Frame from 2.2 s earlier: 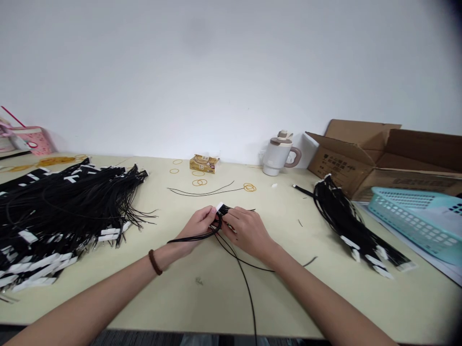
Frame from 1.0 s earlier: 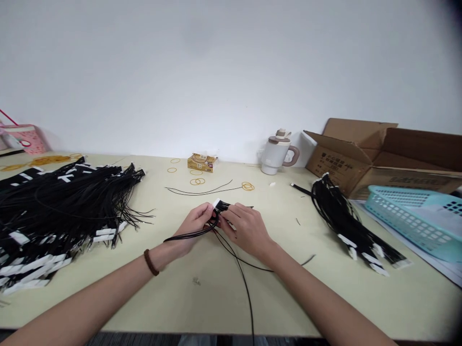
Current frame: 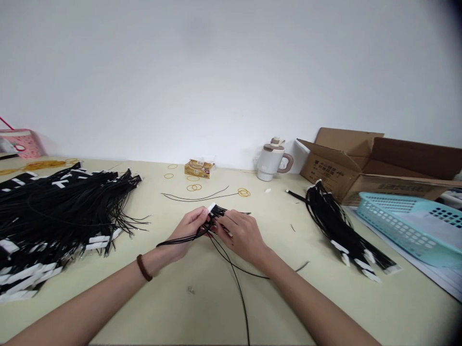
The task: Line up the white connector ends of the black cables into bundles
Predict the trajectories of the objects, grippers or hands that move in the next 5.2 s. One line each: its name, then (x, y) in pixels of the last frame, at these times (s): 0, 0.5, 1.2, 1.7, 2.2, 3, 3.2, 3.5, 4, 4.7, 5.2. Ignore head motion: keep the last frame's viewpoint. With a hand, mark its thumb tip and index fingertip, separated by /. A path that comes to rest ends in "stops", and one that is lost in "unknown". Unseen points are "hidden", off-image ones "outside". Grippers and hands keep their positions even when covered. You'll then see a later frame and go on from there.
black cable harness with white connectors: (210, 220) (208, 218) (208, 220) (208, 219) (207, 219) (209, 221) (209, 221) (209, 221) (206, 220) (200, 213) (208, 224)
left hand: (211, 210)/(211, 222) (209, 209)/(212, 220) (209, 211)/(212, 220) (209, 210)/(211, 222) (209, 211)/(212, 221) (209, 210)/(214, 219) (211, 210)/(213, 222) (212, 210)/(212, 222) (209, 210)/(215, 220) (198, 205)/(202, 210) (208, 213)/(218, 218)
right hand: (219, 222)/(220, 229) (220, 224)/(218, 229) (218, 225)/(218, 230) (218, 225)/(218, 231) (219, 225)/(219, 231) (219, 224)/(221, 229) (219, 224)/(221, 230) (220, 224)/(222, 231) (220, 224)/(220, 230) (226, 218)/(222, 218) (220, 220)/(216, 217)

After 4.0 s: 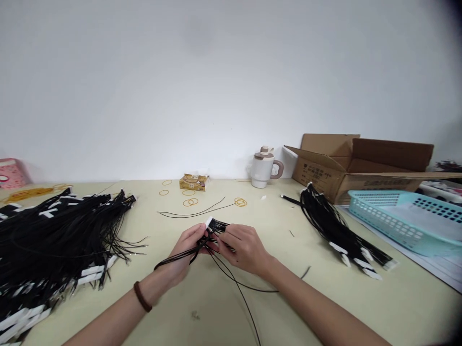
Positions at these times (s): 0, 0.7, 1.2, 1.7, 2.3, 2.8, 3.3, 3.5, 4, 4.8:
black cable harness with white connectors: (206, 236) (199, 230) (208, 240) (212, 241) (215, 242) (215, 248) (208, 234) (205, 230) (199, 229) (208, 234)
left hand: (208, 226)/(215, 235) (197, 222)/(201, 226) (207, 229)/(218, 233) (208, 229)/(216, 233) (214, 234)/(220, 236) (218, 238)/(224, 242) (204, 223)/(208, 231) (201, 221)/(203, 230) (195, 218)/(198, 223) (205, 223)/(212, 228)
right hand: (220, 239)/(221, 246) (226, 232)/(221, 233) (220, 236)/(215, 233) (216, 235)/(209, 234) (224, 230)/(218, 234) (220, 235)/(215, 235) (221, 228)/(219, 233) (216, 230)/(214, 234) (243, 205)/(241, 214) (225, 237)/(218, 234)

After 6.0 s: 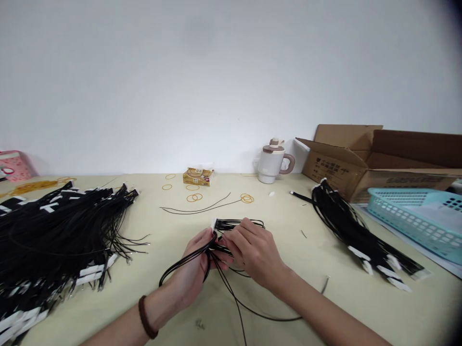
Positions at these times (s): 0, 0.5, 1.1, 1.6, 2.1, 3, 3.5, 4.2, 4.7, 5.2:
black cable harness with white connectors: (215, 242) (215, 242) (217, 242) (218, 244) (210, 234) (206, 222) (202, 221) (207, 232) stops
left hand: (215, 230)/(222, 238) (217, 230)/(222, 241) (216, 229)/(223, 241) (220, 232)/(223, 247) (210, 225)/(217, 229) (201, 218)/(210, 222) (198, 217)/(200, 219) (202, 220)/(213, 224) stops
right hand: (229, 238)/(229, 247) (229, 238)/(229, 245) (229, 237)/(230, 245) (229, 239)/(230, 249) (229, 236)/(222, 229) (219, 256)/(206, 258) (247, 213)/(239, 212) (233, 233)/(229, 234) (232, 234)/(229, 235) (230, 237)/(226, 235)

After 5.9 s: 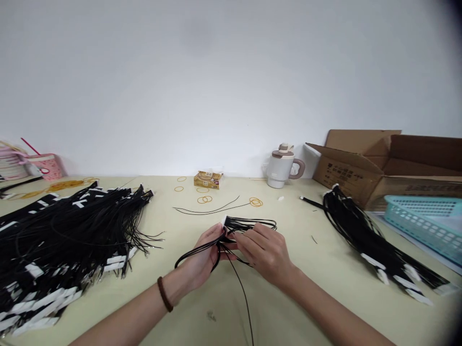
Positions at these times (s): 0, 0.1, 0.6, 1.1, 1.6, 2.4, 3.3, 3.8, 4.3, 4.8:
black cable harness with white connectors: (225, 236) (225, 236) (229, 235) (229, 236) (229, 237) (229, 237) (230, 240) (216, 222) (218, 224) (222, 230)
left hand: (223, 225)/(232, 231) (224, 225)/(232, 231) (227, 225)/(236, 232) (227, 228)/(236, 234) (227, 228)/(235, 236) (227, 228)/(235, 236) (232, 230)/(238, 243) (211, 218)/(213, 222) (208, 215)/(212, 218) (219, 219)/(227, 225)
right hand: (237, 238)/(236, 240) (236, 240)/(235, 241) (238, 236)/(236, 239) (239, 237)/(239, 241) (240, 236)/(240, 243) (239, 238)/(239, 243) (239, 238)/(236, 243) (229, 249)/(220, 249) (270, 200)/(263, 203) (244, 227)/(239, 232)

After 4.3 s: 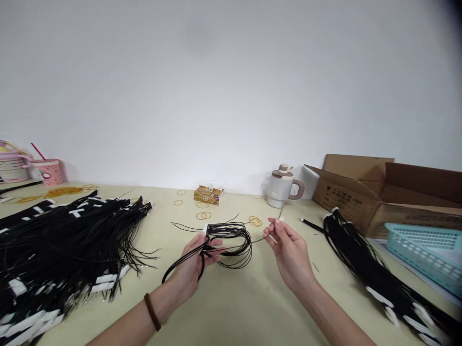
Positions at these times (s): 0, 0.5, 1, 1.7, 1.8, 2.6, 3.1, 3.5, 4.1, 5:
black cable harness with white connectors: (218, 244) (223, 251) (221, 251) (221, 253) (221, 253) (227, 262) stops
left hand: (209, 234)/(212, 238) (220, 240)/(228, 246) (218, 238)/(227, 245) (220, 240)/(227, 246) (220, 240)/(227, 246) (228, 248)/(231, 260) (229, 247)/(233, 259) (229, 248)/(232, 261) (227, 246)/(230, 260) (230, 249)/(229, 265)
right hand: (272, 223)/(265, 225) (246, 251)/(240, 255) (244, 252)/(240, 257) (244, 250)/(245, 260) (244, 250)/(245, 261) (239, 260)/(239, 270) (241, 259)/(241, 270) (241, 261)/(243, 274) (237, 263)/(239, 275) (238, 263)/(239, 274)

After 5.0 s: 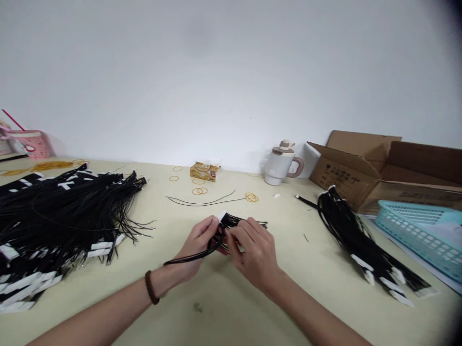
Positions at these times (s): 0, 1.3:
black cable harness with white connectors: (220, 232) (294, 220)
left hand: (222, 220)/(221, 234) (225, 251)/(239, 244)
right hand: (230, 233)/(230, 242) (401, 160)/(371, 171)

